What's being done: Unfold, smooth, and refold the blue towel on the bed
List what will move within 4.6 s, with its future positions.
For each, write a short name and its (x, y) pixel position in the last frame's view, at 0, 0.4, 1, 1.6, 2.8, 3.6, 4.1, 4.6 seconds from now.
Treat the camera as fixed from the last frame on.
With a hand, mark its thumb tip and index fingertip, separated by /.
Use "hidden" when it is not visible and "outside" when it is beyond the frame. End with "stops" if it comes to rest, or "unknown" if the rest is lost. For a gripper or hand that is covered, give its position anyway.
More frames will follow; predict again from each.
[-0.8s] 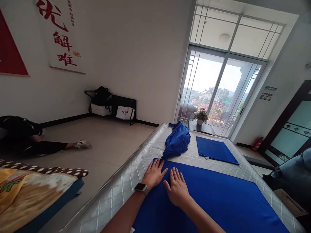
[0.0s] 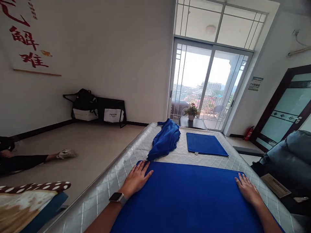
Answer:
left hand: (151, 172)/(149, 163) (151, 172)/(149, 163) (151, 172)/(150, 163) (151, 172)/(150, 163) (149, 173)/(149, 164) (145, 170)/(143, 162) (143, 169)/(142, 162) (143, 168)/(141, 161)
right hand: (232, 182)/(233, 178) (225, 181)/(225, 174) (131, 214)/(144, 190) (213, 210)/(215, 193) (234, 209)/(232, 196) (157, 177)/(162, 166) (223, 179)/(223, 171) (238, 178)/(238, 173)

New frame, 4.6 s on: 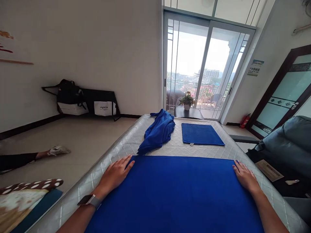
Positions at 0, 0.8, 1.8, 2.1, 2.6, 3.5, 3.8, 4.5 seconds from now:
left hand: (133, 163)/(132, 156) (139, 170)/(142, 161) (140, 171)/(141, 160) (140, 171)/(142, 160) (142, 172)/(142, 159) (142, 172)/(142, 159) (142, 172)/(143, 160) (141, 164)/(139, 156)
right hand: (234, 168)/(235, 162) (131, 190)/(138, 173) (234, 183)/(233, 174) (238, 178)/(240, 170) (179, 203)/(178, 182) (180, 207)/(185, 185) (227, 204)/(229, 186) (248, 205)/(247, 192)

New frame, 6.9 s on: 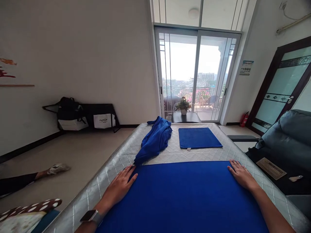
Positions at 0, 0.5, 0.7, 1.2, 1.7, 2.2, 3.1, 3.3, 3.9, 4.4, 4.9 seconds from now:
right hand: (229, 168)/(229, 161) (231, 168)/(231, 161) (232, 168)/(232, 161) (177, 185)/(177, 173) (148, 185)/(152, 172) (216, 173)/(215, 164) (211, 174)/(210, 166) (179, 187)/(180, 175) (137, 201)/(145, 180) (211, 182)/(214, 169) (237, 176)/(234, 169)

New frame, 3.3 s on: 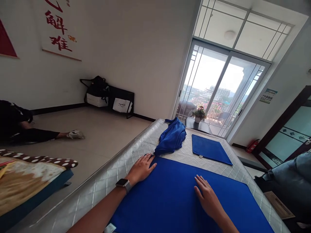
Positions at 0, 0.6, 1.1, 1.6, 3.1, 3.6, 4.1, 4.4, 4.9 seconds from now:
right hand: (195, 187)/(194, 177) (160, 185)/(165, 171) (220, 194)/(223, 183) (245, 197)/(243, 190) (238, 189)/(237, 182) (239, 187)/(237, 181) (186, 185)/(184, 173) (170, 177)/(171, 166) (223, 183)/(222, 176)

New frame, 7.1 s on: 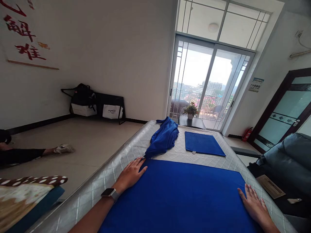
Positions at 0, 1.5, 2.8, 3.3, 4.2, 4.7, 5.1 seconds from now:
right hand: (242, 201)/(240, 189) (229, 177)/(227, 170) (143, 195)/(151, 177) (193, 195)/(197, 181) (223, 194)/(223, 183) (136, 193)/(145, 176) (167, 178)/(172, 166)

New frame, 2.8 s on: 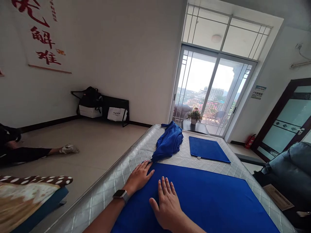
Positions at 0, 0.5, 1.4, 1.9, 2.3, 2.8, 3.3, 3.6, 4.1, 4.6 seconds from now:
right hand: (153, 198)/(160, 181) (201, 202)/(204, 187) (230, 202)/(230, 190) (147, 196)/(154, 179) (175, 182)/(179, 171) (229, 184)/(228, 176) (241, 185)/(242, 180) (225, 182)/(224, 175) (157, 183)/(158, 171) (193, 180)/(193, 170)

